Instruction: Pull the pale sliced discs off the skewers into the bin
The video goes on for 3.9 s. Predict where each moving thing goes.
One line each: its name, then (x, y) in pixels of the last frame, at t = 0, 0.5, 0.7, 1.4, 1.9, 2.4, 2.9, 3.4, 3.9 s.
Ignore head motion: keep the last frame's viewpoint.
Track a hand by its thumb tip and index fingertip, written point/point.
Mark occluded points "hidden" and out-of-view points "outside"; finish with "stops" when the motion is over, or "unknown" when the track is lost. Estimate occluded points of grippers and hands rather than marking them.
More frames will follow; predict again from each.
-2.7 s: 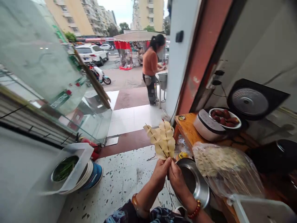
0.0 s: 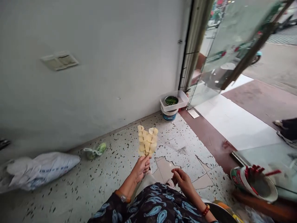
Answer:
bunch of skewers with pale sliced discs: (147, 142) (125, 142) (97, 165) outside outside outside outside outside outside
left hand: (151, 154)/(151, 158) (123, 157)/(125, 163) unknown
right hand: (174, 170)/(172, 172) (133, 161)/(137, 160) unknown

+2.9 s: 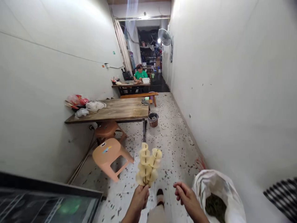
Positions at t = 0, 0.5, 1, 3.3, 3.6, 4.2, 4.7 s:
bunch of skewers with pale sliced discs: (148, 166) (162, 114) (166, 99) (171, 100) (167, 102) (164, 113) (165, 123)
left hand: (150, 181)/(148, 186) (166, 119)/(164, 123) (170, 101)/(170, 105) (173, 97)/(174, 99) (168, 99)/(169, 100) (166, 110)/(165, 111) (167, 118)/(167, 119)
right hand: (176, 185)/(173, 187) (195, 127)/(194, 132) (181, 99)/(180, 102) (165, 94)/(165, 96) (161, 97)/(161, 98) (166, 109)/(166, 110) (167, 120)/(167, 120)

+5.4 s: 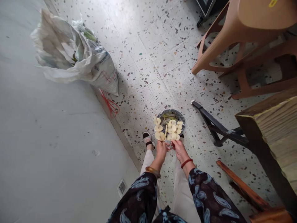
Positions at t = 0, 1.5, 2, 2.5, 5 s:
left hand: (166, 142)/(165, 140) (170, 141)/(168, 145) (168, 142)/(167, 146) (166, 146)/(164, 152) (168, 145)/(167, 150)
right hand: (172, 139)/(172, 141) (168, 133)/(166, 134) unknown

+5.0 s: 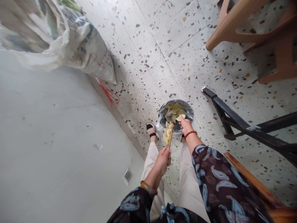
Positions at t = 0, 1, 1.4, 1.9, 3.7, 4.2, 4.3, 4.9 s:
bunch of skewers with pale sliced discs: (168, 134) (173, 133) (172, 129) (173, 128) (173, 127) (172, 125) (171, 124) (171, 133)
left hand: (171, 146)/(170, 152) (178, 146)/(175, 151) (175, 144)/(174, 149) unknown
right hand: (178, 116)/(178, 119) (173, 128)/(172, 132) (172, 125)/(171, 129) (172, 126)/(172, 127) unknown

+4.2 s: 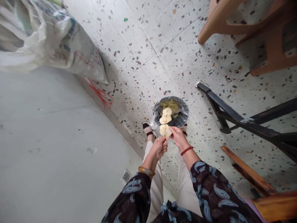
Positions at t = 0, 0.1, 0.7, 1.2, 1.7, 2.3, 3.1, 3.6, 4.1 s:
bunch of skewers with pale sliced discs: (166, 123) (165, 123) (165, 131) (165, 127) (165, 127) (169, 126) (168, 125) (166, 123) (169, 128)
left hand: (167, 136)/(167, 139) (167, 135)/(166, 139) (167, 145)/(166, 150) (166, 142)/(166, 147) (168, 143)/(167, 148) (170, 145)/(169, 150) (170, 137)/(168, 140) (170, 135)/(169, 137) (168, 142)/(168, 145)
right hand: (169, 127)/(168, 129) (167, 129)/(168, 131) (176, 114)/(176, 118) (170, 128)/(169, 129) (166, 132)/(167, 134) (169, 123)/(170, 126) (169, 130)/(169, 132) (168, 126)/(169, 130) (172, 120)/(171, 122)

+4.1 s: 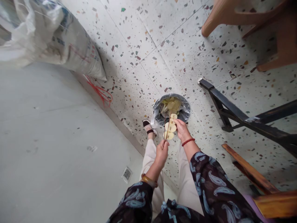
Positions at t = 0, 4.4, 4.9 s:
bunch of skewers with pale sliced discs: (169, 128) (163, 132) (161, 135)
right hand: (172, 119)/(172, 121) (173, 128)/(170, 133) unknown

